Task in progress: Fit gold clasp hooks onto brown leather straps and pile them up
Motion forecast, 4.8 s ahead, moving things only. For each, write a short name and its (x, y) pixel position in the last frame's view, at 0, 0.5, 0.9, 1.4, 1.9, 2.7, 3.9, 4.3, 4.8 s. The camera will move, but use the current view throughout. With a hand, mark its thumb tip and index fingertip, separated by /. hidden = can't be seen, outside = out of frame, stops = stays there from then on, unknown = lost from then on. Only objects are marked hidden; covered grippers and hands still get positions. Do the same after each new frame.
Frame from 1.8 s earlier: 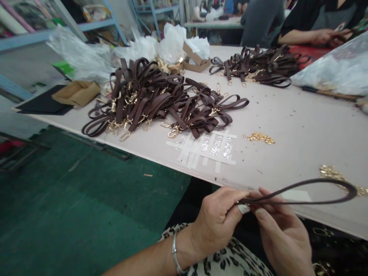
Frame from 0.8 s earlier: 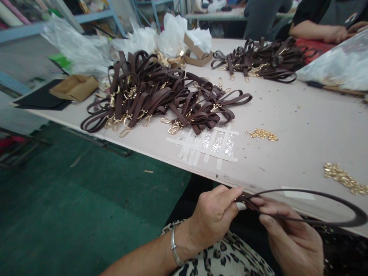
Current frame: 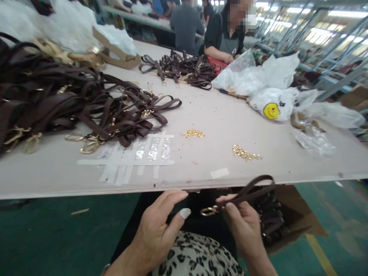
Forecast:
brown leather loop strap with gold clasp: hidden hidden (112, 137) (61, 135) (142, 193) (127, 270) (162, 215) (167, 216) (173, 212)
left hand: (182, 211)/(189, 199) (84, 152)/(89, 140) (92, 143)/(105, 133) (56, 139)/(70, 131) (137, 179)/(150, 184) (142, 219)/(158, 204) (163, 227)/(171, 220) (163, 231)/(177, 221) (169, 226)/(180, 209)

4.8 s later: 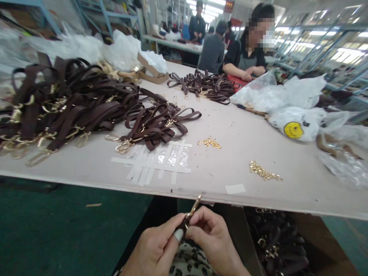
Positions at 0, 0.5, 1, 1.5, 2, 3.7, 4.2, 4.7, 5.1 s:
brown leather loop strap with gold clasp: (188, 218) (191, 217) (180, 216) (176, 223) (186, 204) (230, 224) hidden hidden hidden
left hand: (183, 232)/(194, 216) (178, 234)/(193, 214) (181, 216)/(189, 207) (188, 223)/(187, 213) (188, 216)/(189, 209) unknown
right hand: (184, 232)/(191, 230) (188, 225)/(193, 227) (247, 181)/(247, 176) (255, 171)/(254, 167) (198, 211)/(199, 203) (243, 217)/(230, 215) unknown

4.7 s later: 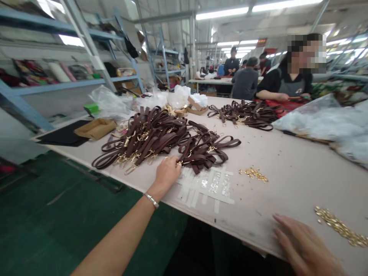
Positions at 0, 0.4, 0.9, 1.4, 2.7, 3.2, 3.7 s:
brown leather loop strap with gold clasp: (190, 159) (192, 160) (215, 181) (244, 203) (242, 215) (252, 227) (240, 224)
left hand: (178, 165)/(180, 163) (179, 170)/(183, 170) (207, 206)/(212, 192) (231, 237)/(236, 214) (232, 243)/(243, 229) (241, 249)/(251, 243) (229, 229)/(233, 232)
right hand: (274, 229)/(271, 215) (248, 189)/(249, 179) (255, 195)/(254, 192) (247, 223)/(246, 218) (241, 241)/(238, 243) (246, 244)/(252, 243) (326, 223)/(321, 216)

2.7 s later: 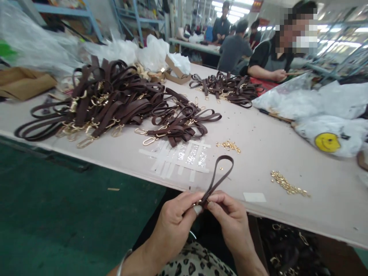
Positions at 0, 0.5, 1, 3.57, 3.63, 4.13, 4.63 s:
brown leather loop strap with gold clasp: (214, 182) (222, 191) (212, 190) hidden hidden hidden hidden
brown leather loop strap with gold clasp: hidden hidden hidden (169, 133) (168, 131) (170, 146) (206, 163)
left hand: (202, 206)/(213, 194) (210, 210)/(219, 205) (200, 195)/(204, 197) (146, 136)/(153, 133) (146, 135)/(151, 132) (170, 166)/(169, 159) (198, 190)/(204, 180)
right hand: (210, 204)/(208, 205) (214, 205)/(219, 204) (276, 182)/(273, 178) unknown

